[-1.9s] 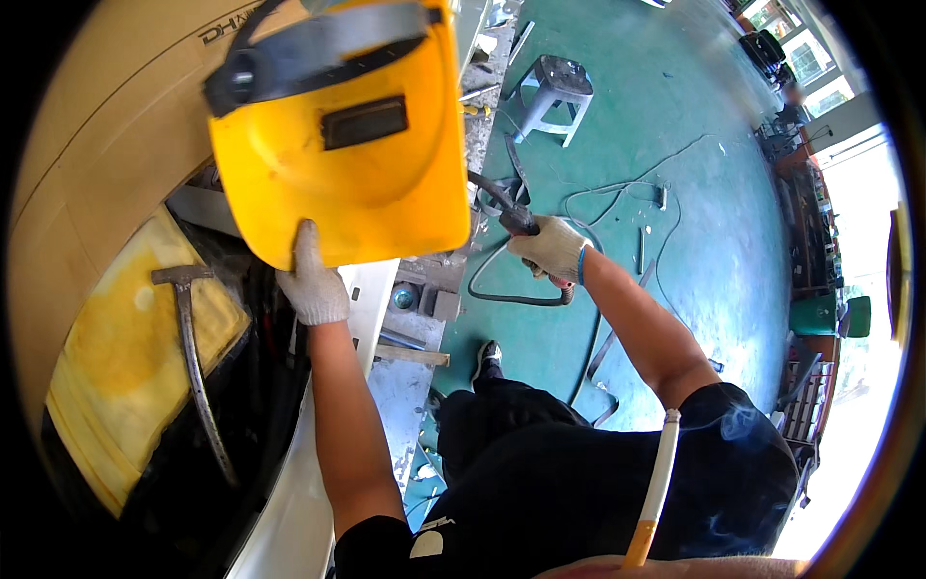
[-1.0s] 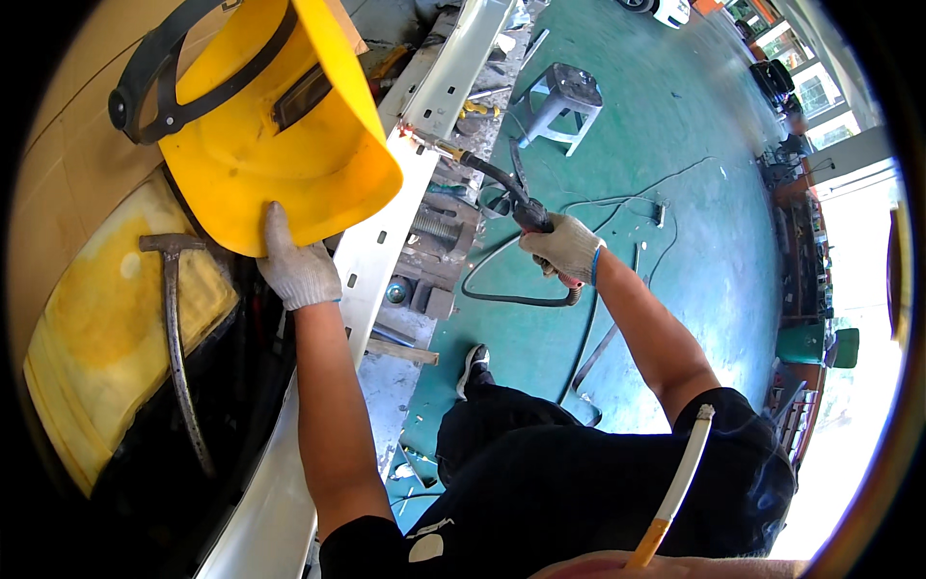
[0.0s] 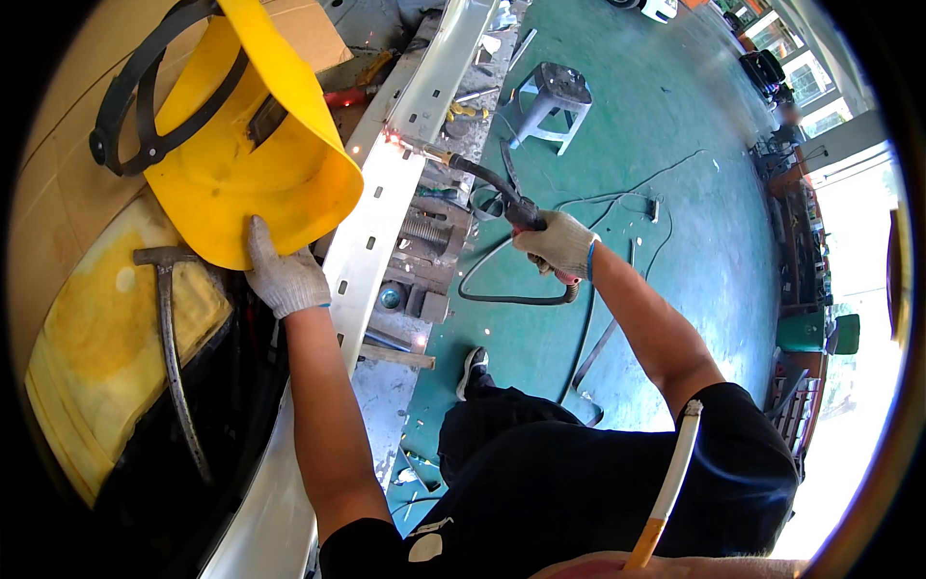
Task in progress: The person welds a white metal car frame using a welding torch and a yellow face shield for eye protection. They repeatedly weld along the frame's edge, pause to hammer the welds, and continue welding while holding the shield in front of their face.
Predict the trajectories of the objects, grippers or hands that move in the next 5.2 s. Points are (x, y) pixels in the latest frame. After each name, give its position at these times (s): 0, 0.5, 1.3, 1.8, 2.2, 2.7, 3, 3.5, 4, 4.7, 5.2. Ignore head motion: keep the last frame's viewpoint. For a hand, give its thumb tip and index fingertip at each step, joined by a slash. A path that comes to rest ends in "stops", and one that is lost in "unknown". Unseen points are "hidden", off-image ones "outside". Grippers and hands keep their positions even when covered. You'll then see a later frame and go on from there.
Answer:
yellow welding face shield: (249, 138) (391, 137) (280, 123) (383, 134) (245, 140) (382, 138) (365, 126) (272, 124) (378, 131) (260, 131) (393, 138)
left hand: (257, 218)/(253, 205) (309, 206)/(305, 193) (273, 207)/(265, 195) (306, 202)/(299, 189) (253, 217)/(251, 203) (303, 202)/(300, 190) (296, 200)/(289, 189) (264, 210)/(256, 200) (301, 200)/(295, 189) (259, 212)/(254, 200) (305, 201)/(302, 190)

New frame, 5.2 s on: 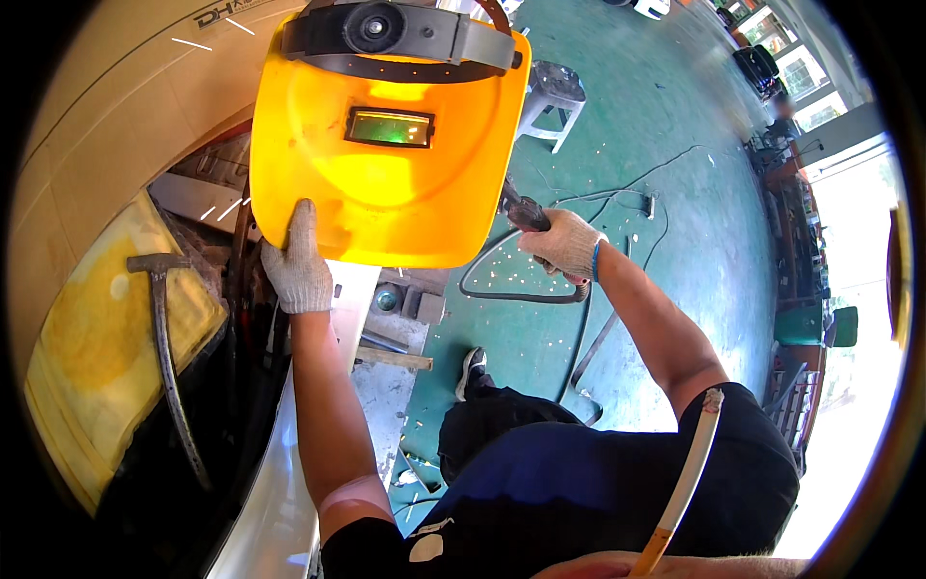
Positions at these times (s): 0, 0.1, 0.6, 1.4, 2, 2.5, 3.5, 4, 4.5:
yellow welding face shield: (385, 139) (337, 122) (271, 126) (258, 131) (263, 130) (336, 125) (372, 133) (269, 125) (284, 123)
left hand: (297, 205)/(294, 194) (282, 203)/(278, 191) (262, 210)/(255, 197) (255, 214)/(248, 204) (259, 210)/(254, 199) (283, 203)/(279, 192) (294, 202)/(287, 191) (260, 209)/(253, 198) (266, 207)/(260, 197)

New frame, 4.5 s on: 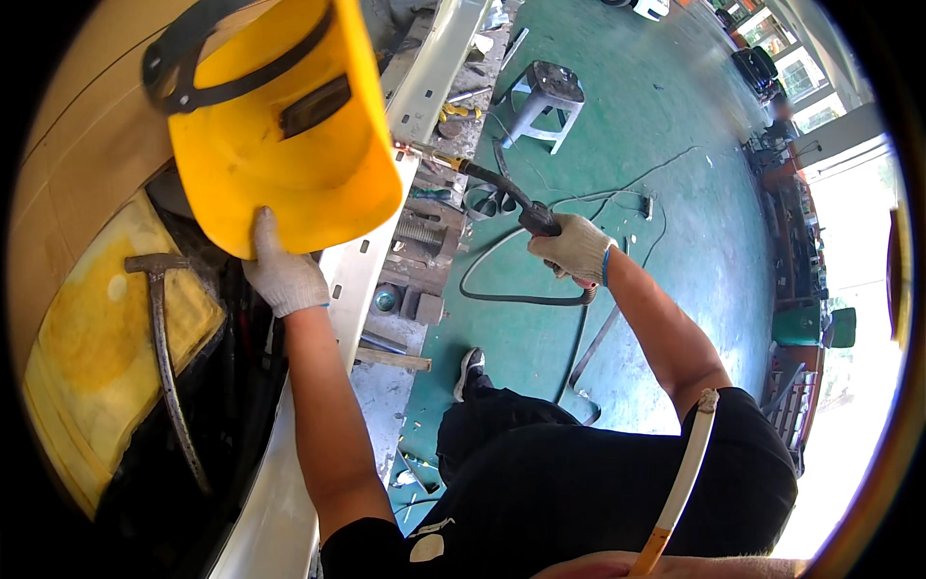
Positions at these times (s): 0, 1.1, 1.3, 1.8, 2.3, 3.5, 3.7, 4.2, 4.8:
yellow welding face shield: (282, 122) (259, 129) (259, 129) (272, 122) (323, 118) (269, 129) (272, 128) (279, 126) (356, 131)
welding torch with black handle and hose: (534, 216) (539, 218) (533, 220) (531, 220) (529, 220) (529, 233) (528, 234) (530, 232) (535, 229)
left hand: (264, 207)/(258, 196) (252, 214)/(242, 206) (253, 212)/(248, 202) (258, 211)/(248, 200) (277, 207)/(268, 193) (256, 212)/(249, 203) (256, 211)/(250, 200) (260, 209)/(256, 198) (282, 205)/(282, 192)
right hand: (536, 247)/(545, 250) (539, 247)/(544, 249) (534, 249)/(540, 252) (536, 248)/(544, 256) (536, 248)/(544, 256) (523, 263)/(531, 267) (524, 263)/(532, 267) (528, 261)/(536, 266) (530, 257)/(537, 261)

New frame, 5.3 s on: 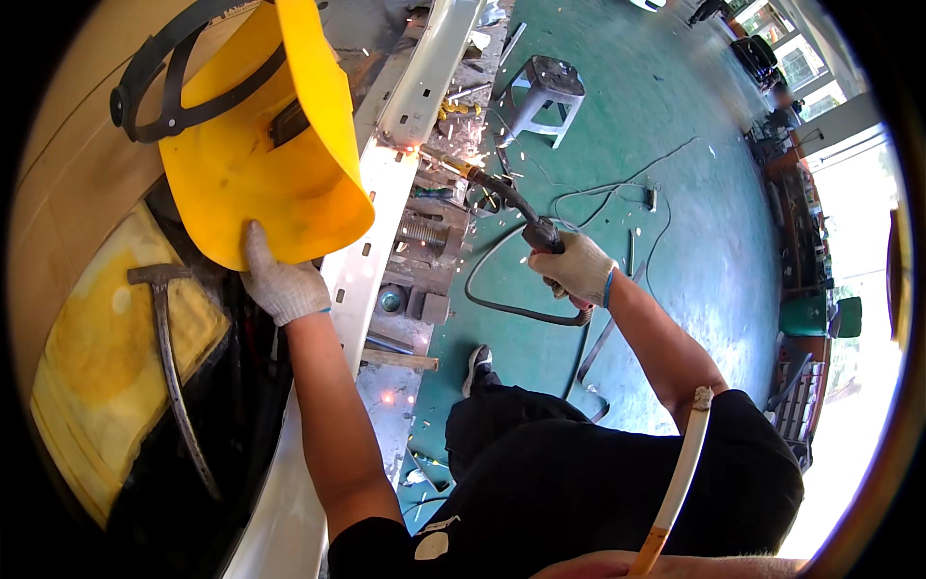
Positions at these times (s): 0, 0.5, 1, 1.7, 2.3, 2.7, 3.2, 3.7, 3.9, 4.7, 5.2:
yellow welding face shield: (263, 136) (307, 129) (386, 145) (261, 137) (372, 140) (324, 131) (288, 130) (396, 154) (391, 152) (314, 133) (389, 152)
left hand: (252, 223)/(248, 209) (266, 215)/(260, 203) (296, 208)/(293, 196) (250, 225)/(253, 206) (288, 210)/(282, 196) (270, 214)/(268, 196) (262, 217)/(258, 202) (298, 209)/(294, 195) (296, 208)/(291, 195) (269, 213)/(266, 196) (296, 209)/(289, 195)

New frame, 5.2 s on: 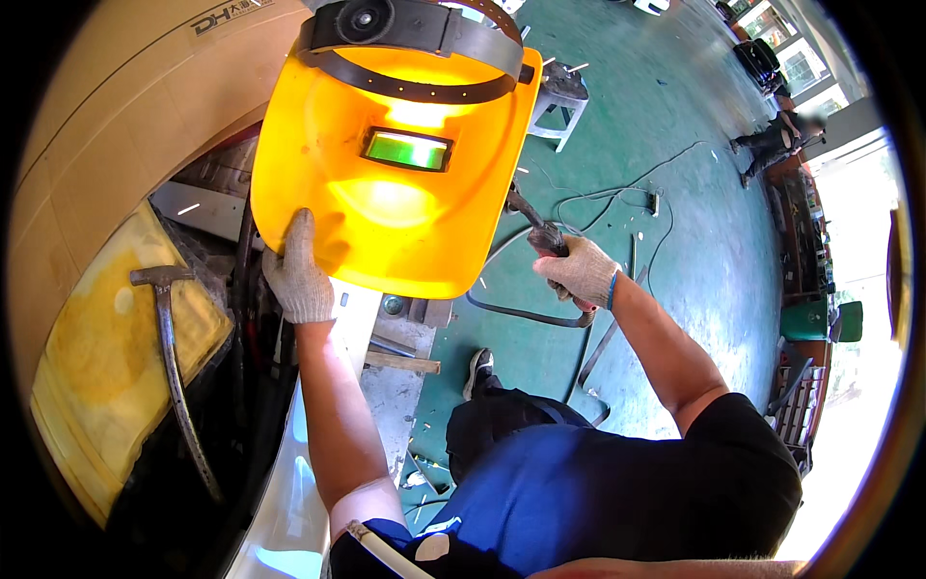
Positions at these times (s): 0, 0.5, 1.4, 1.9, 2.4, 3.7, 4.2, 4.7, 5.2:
yellow welding face shield: (394, 156) (269, 138) (282, 139) (392, 152) (345, 138) (287, 144) (277, 145) (268, 148) (281, 147)
welding torch with black handle and hose: (544, 236) (546, 236) (538, 231) (538, 226) (545, 226) (589, 320) (551, 311) (509, 317) (504, 326)
left hand: (300, 212)/(293, 197) (254, 225)/(260, 205) (258, 224)/(258, 207) (293, 214)/(290, 199) (273, 218)/(270, 201) (258, 213)/(238, 212) (254, 214)/(234, 216) (251, 216)/(233, 223) (258, 220)/(248, 218)
right hand: (538, 266)/(548, 269) (540, 265)/(546, 267) (536, 260)/(545, 264) (538, 257)/(549, 264) (541, 256)/(549, 259) (581, 341)/(579, 340) (550, 338)/(547, 332) (515, 347)/(515, 344) (514, 358)/(514, 344)

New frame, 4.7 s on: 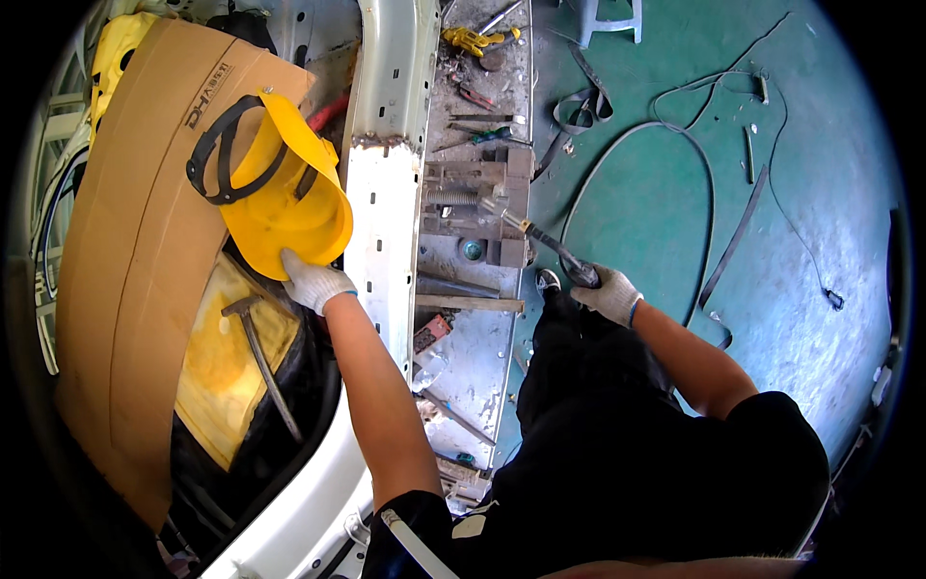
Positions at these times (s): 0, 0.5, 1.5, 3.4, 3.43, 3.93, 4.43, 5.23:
yellow welding face shield: (281, 188) (291, 182) (281, 186) (364, 163) (364, 163) (274, 178) (369, 165) (322, 170)
welding torch with black handle and hose: (569, 259) (558, 272) (460, 252) (472, 259) (472, 259) (459, 244) (468, 256) (460, 242)
left hand: (284, 248)/(283, 248) (293, 246)/(294, 239) (296, 247)/(304, 244) (330, 248)/(319, 232) (329, 248)/(318, 231) (297, 251)/(298, 232) (324, 250)/(317, 229) (314, 249)/(316, 227)
right hand: (574, 293)/(580, 287) (567, 308)/(575, 289) (468, 282)/(470, 265) (464, 274)/(476, 252) stops

